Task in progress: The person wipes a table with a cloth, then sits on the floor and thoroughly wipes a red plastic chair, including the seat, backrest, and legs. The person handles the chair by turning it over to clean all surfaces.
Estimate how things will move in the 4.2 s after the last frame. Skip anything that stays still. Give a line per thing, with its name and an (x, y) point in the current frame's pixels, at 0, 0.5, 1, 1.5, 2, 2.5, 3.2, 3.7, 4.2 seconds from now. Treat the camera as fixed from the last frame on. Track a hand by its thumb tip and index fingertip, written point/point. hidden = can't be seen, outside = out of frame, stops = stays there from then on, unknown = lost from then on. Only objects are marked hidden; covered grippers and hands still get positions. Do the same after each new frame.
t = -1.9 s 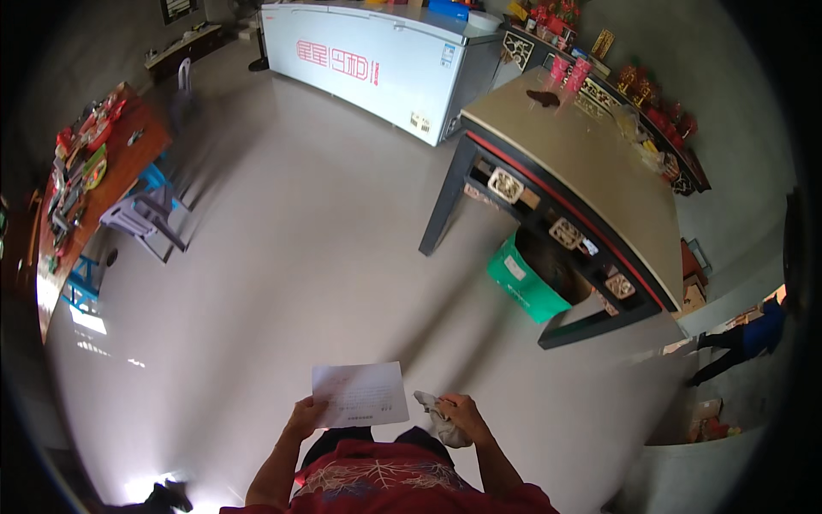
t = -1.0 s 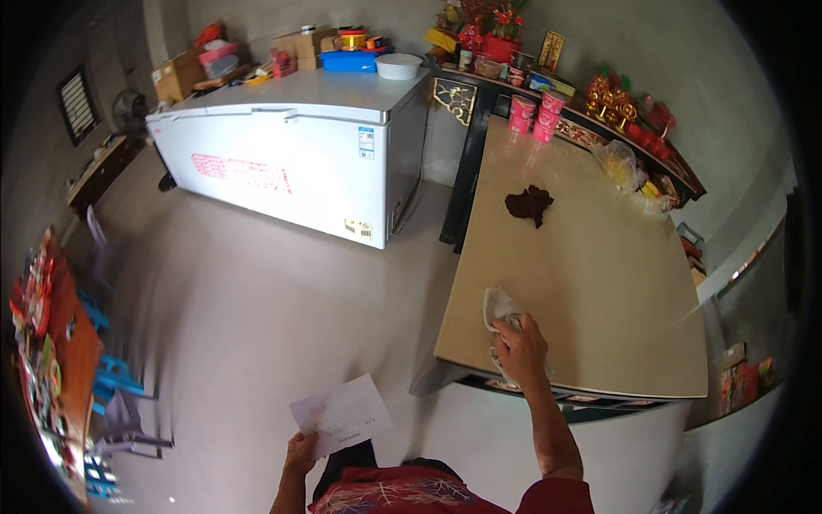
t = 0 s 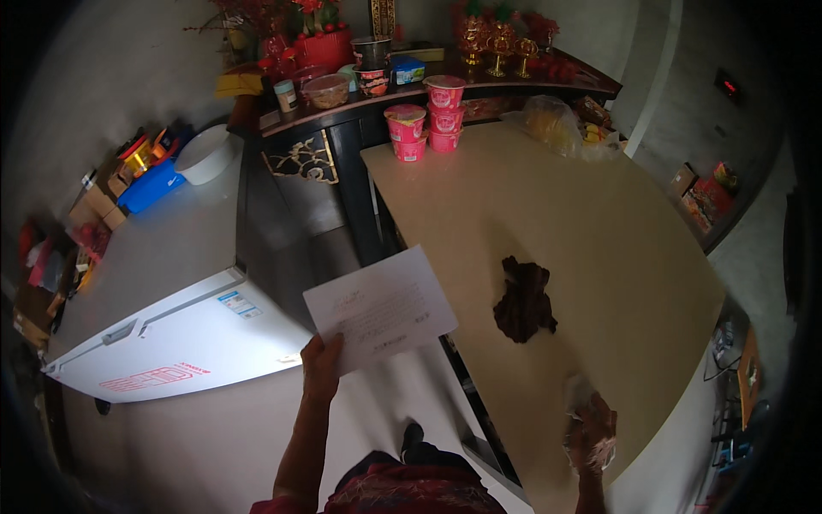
white printed paper sheet: (381, 308) (430, 208) (433, 181) (440, 183) stops
white cleaning cloth: (583, 411) (568, 372) (575, 366) (576, 364) (574, 363) (581, 360) (576, 450) (583, 498) (541, 505)
dark brown rag: (524, 301) (524, 301) (524, 301) (524, 301) (524, 301) (524, 301) (493, 271) (487, 279) (491, 281)
pink instant noodle cup: (406, 123) (406, 123) (406, 123) (409, 123) (440, 158) (433, 164) stops
left hand: (339, 337)/(344, 328) (396, 225)/(398, 223) (422, 198)/(411, 183) (423, 137)/(392, 106) (448, 179)/(430, 141) (450, 212)/(446, 170) (485, 272)/(506, 261) (476, 289)/(495, 273) (480, 290)/(496, 280)
right hand: (583, 424)/(581, 412) (568, 387)/(578, 372) (572, 378)/(581, 363) (574, 377)/(583, 362) (569, 379)/(582, 365) (578, 367)/(590, 356) (557, 464)/(571, 450) (582, 500)/(595, 495) (514, 508)/(528, 504)

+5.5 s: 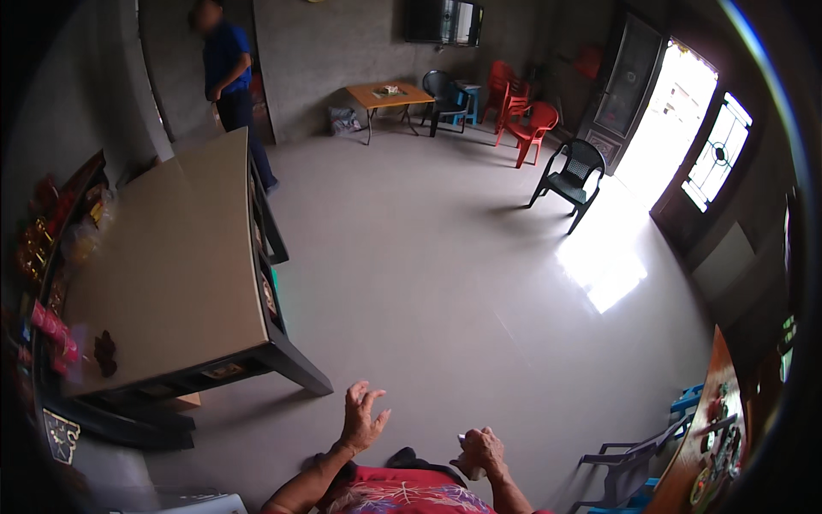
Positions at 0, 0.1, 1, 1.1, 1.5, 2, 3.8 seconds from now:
white cleaning cloth: (467, 450) (471, 449) (488, 322) (489, 316) (507, 273) (521, 231) (488, 127)
left hand: (382, 406)/(375, 387) (396, 410)/(389, 389) (494, 325)/(480, 326) (497, 317)/(484, 319) (505, 266)/(504, 264) (520, 222)/(517, 220) (488, 120)/(493, 125)
right hand: (466, 446)/(472, 442) (465, 440)/(471, 436) (493, 329)/(494, 318) (501, 316)/(500, 308) (521, 275)/(520, 273) (532, 232)/(525, 237) (489, 134)/(488, 133)

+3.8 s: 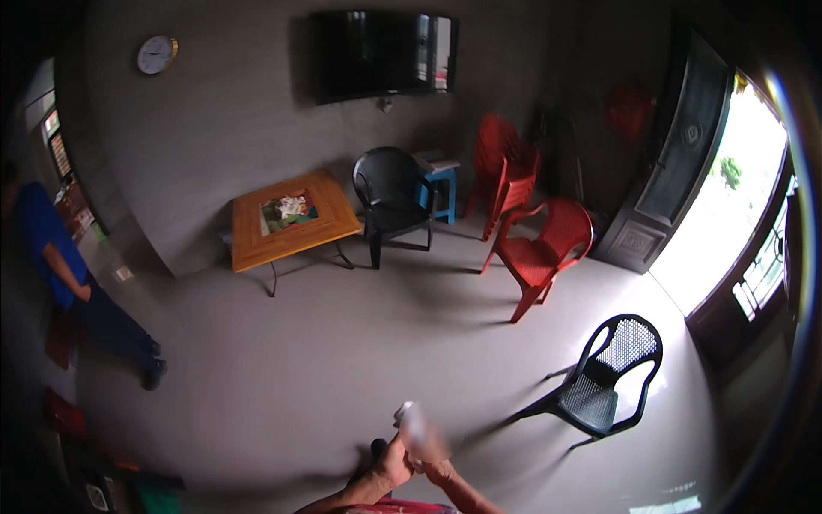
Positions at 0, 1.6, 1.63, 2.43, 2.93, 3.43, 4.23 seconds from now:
white cleaning cloth: (411, 424) (557, 331) (556, 332) (489, 325) (504, 340) (505, 311) (524, 294)
dark green plastic armchair: (600, 385) (600, 385) (600, 385) (594, 378) (576, 405) (572, 340) (486, 321)
left hand: (404, 426)/(422, 424) (500, 288)/(495, 294) (500, 290)/(495, 296) (498, 326)/(488, 334) (503, 338)/(496, 337) (505, 312)/(497, 311) (523, 296)/(515, 291)
right hand: (411, 444)/(415, 420) (551, 338)/(553, 331) (552, 338)/(553, 331) (542, 404)/(542, 409) (546, 453)/(544, 454) (557, 388)/(557, 386) (568, 363)/(563, 368)

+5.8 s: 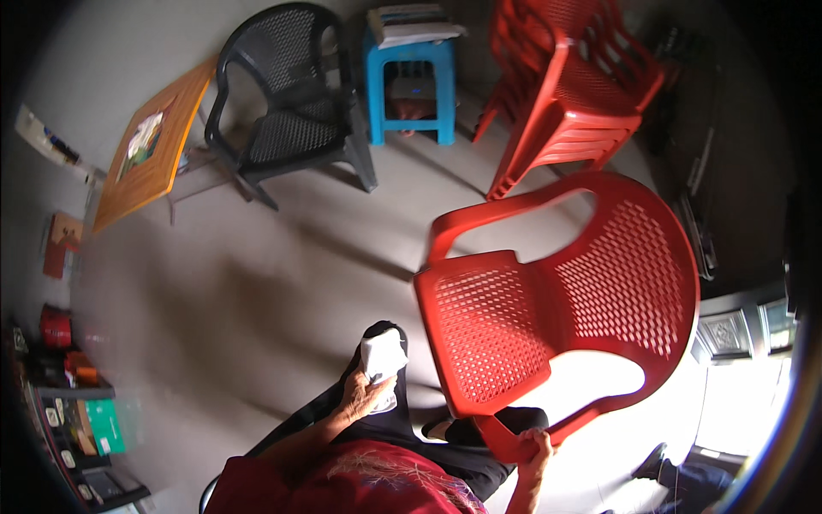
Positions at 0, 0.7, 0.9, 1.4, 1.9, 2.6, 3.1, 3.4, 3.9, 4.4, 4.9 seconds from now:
white cleaning cloth: (383, 361) (443, 374) (498, 370) (532, 345) (533, 319) (516, 357) (496, 379) (569, 359) (467, 315) (539, 404) (445, 408)
red plastic armchair: (546, 311) (529, 298) (529, 298) (531, 298) (536, 310) (536, 312) (538, 312) (542, 309) (536, 308) stops
left hand: (393, 379)/(387, 364) (429, 383)/(457, 374) (414, 329)/(395, 289) (406, 280)/(394, 282) (398, 339)/(395, 339) (413, 343)/(412, 344) (413, 347)/(399, 319) (428, 345)/(409, 294) (426, 347)/(406, 298) (427, 342)/(409, 292) (440, 345)/(416, 293)
right hand: (540, 433)/(535, 435) (439, 404)/(466, 380) (486, 388)/(507, 373) (522, 361)/(543, 349) (521, 335)/(535, 326) (503, 374)/(518, 360) (482, 393)/(500, 380) (551, 366)/(567, 360) (458, 334)/(467, 314) (516, 407)/(536, 403) (447, 397)/(443, 395)

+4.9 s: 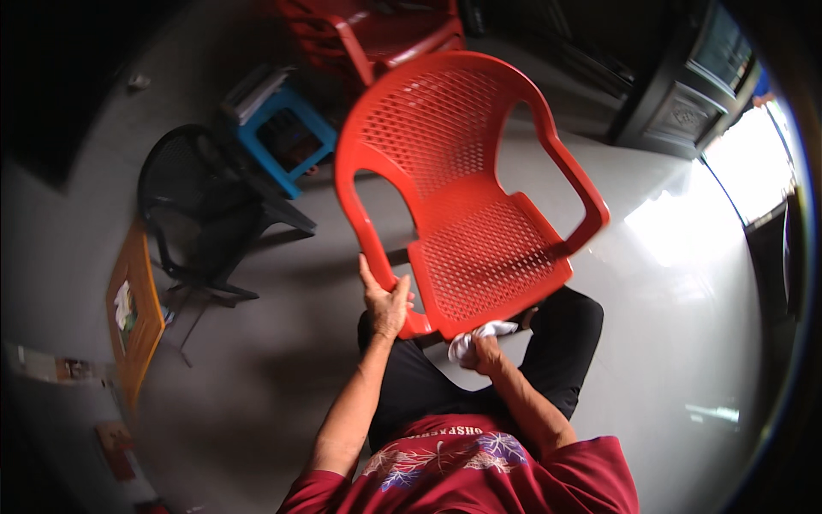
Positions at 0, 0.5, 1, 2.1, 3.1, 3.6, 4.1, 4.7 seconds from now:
white cleaning cloth: (478, 338) (381, 274) (325, 162) (364, 113) (358, 165) (468, 236) (452, 255) (492, 189)
left hand: (408, 276)/(365, 254) (379, 282)/(397, 273) (396, 278)/(388, 269) (390, 281)/(387, 269) stops
right hand: (471, 327)/(469, 329) (391, 300)/(380, 276) (337, 184)/(324, 164) (381, 136)/(372, 112) (375, 179)/(369, 149) (483, 224)/(499, 204) (451, 277)/(441, 259) (463, 195)/(487, 188)

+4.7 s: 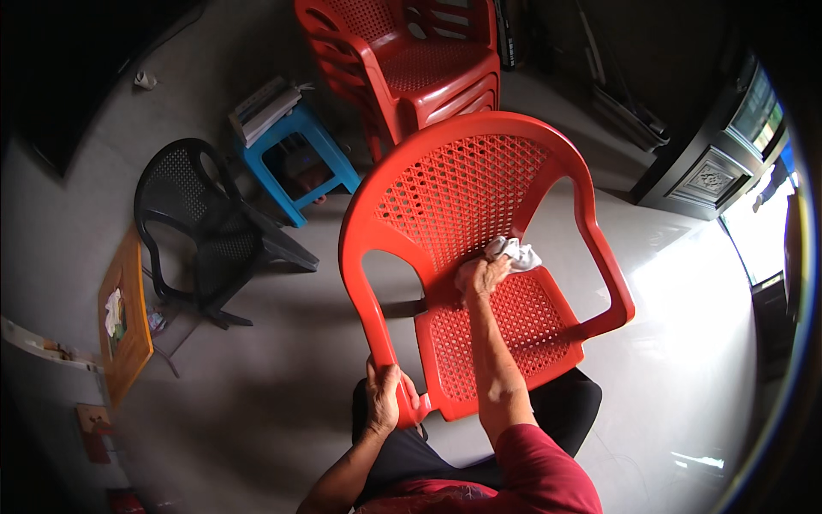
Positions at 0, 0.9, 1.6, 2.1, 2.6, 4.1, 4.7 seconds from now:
white cleaning cloth: (510, 254) (501, 232) (416, 142) (599, 215) (597, 215) (371, 224) (412, 397)
red plastic armchair: (473, 267) (473, 267) (487, 268) (483, 276) (485, 274) (478, 274) (488, 280)
left hand: (391, 365)/(391, 352) (391, 369)/(388, 356) (395, 364)/(394, 357) (388, 363)/(392, 354) (390, 361)/(393, 348) (392, 360)/(396, 352) (367, 351)/(401, 347)
right hand: (478, 258)/(505, 251) (476, 241)/(498, 235) (408, 184)/(405, 166) (585, 229)/(596, 211) (588, 239)/(598, 225) (368, 278)/(350, 250) (413, 430)/(410, 401)

